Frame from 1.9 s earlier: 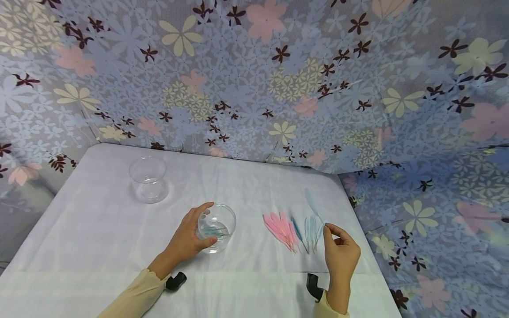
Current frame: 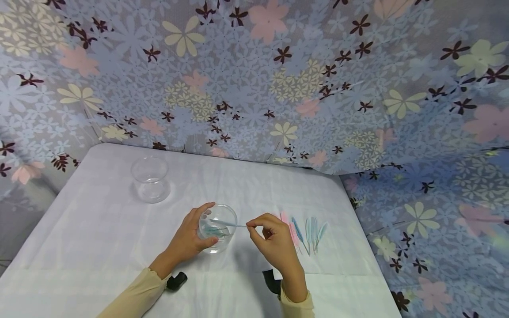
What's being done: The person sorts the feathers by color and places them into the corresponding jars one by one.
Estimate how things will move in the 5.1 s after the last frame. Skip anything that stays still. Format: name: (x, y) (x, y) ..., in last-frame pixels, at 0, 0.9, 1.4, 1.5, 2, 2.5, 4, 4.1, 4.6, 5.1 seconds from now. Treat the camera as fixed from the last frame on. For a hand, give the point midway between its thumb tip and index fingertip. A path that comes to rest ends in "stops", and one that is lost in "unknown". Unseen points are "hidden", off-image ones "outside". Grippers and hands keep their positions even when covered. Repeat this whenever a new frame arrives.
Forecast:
light blue feather: (225, 223) (210, 227) (210, 228) (210, 228) (209, 228) (212, 229) hidden hidden hidden hidden
right hand: (254, 227) (227, 227) (226, 228) (226, 228) (227, 227) (246, 222) (323, 253) (323, 252) (323, 246) (325, 250)

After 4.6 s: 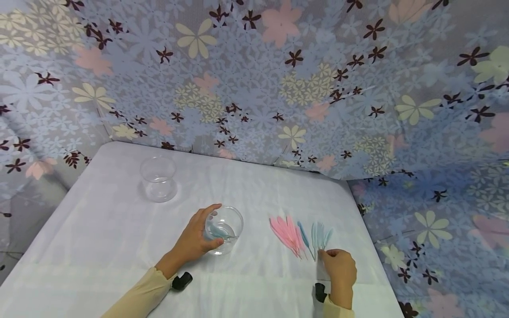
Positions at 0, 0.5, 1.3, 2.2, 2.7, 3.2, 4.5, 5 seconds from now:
light blue feather: (328, 238) (327, 238) (332, 234) (305, 218) (288, 215) (269, 216) (219, 229) (214, 229)
right hand: (329, 252) (332, 256) (337, 253) (326, 233) (315, 229) (298, 228) (241, 230) (231, 231)

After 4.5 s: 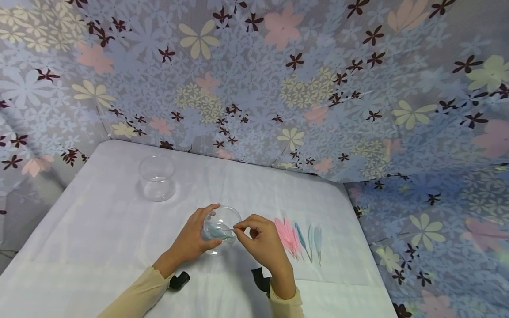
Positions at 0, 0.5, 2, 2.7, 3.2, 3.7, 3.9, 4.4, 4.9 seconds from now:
right hand: (240, 230) (230, 231) (312, 221) (327, 263) unknown

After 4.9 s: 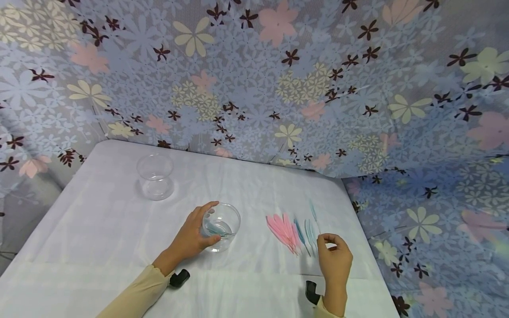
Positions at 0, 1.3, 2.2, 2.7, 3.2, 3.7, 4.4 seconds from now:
light blue feather: hidden (238, 226) (217, 230) (214, 229) (213, 228) (213, 227) (218, 229)

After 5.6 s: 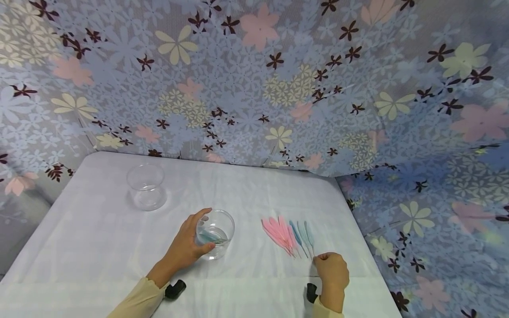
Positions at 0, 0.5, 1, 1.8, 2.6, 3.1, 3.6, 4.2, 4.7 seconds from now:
light blue feather: (309, 235) (307, 234) (309, 234) (314, 236) (311, 235) (317, 235) (318, 231) (303, 218) (259, 219)
right hand: (323, 260) (322, 258) (321, 258) (325, 258) (327, 259) (330, 253) (332, 248) (320, 230) (291, 226)

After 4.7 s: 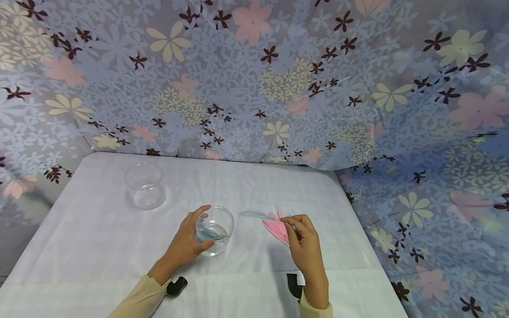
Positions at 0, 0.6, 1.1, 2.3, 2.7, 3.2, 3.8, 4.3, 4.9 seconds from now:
light blue feather: (257, 215) (232, 222) (216, 228) (207, 232) (207, 231) (208, 231) (210, 233) hidden hidden
right hand: (289, 221) (265, 219) (245, 224) (222, 229) (225, 227) (228, 225) (303, 227) (316, 247) (317, 247)

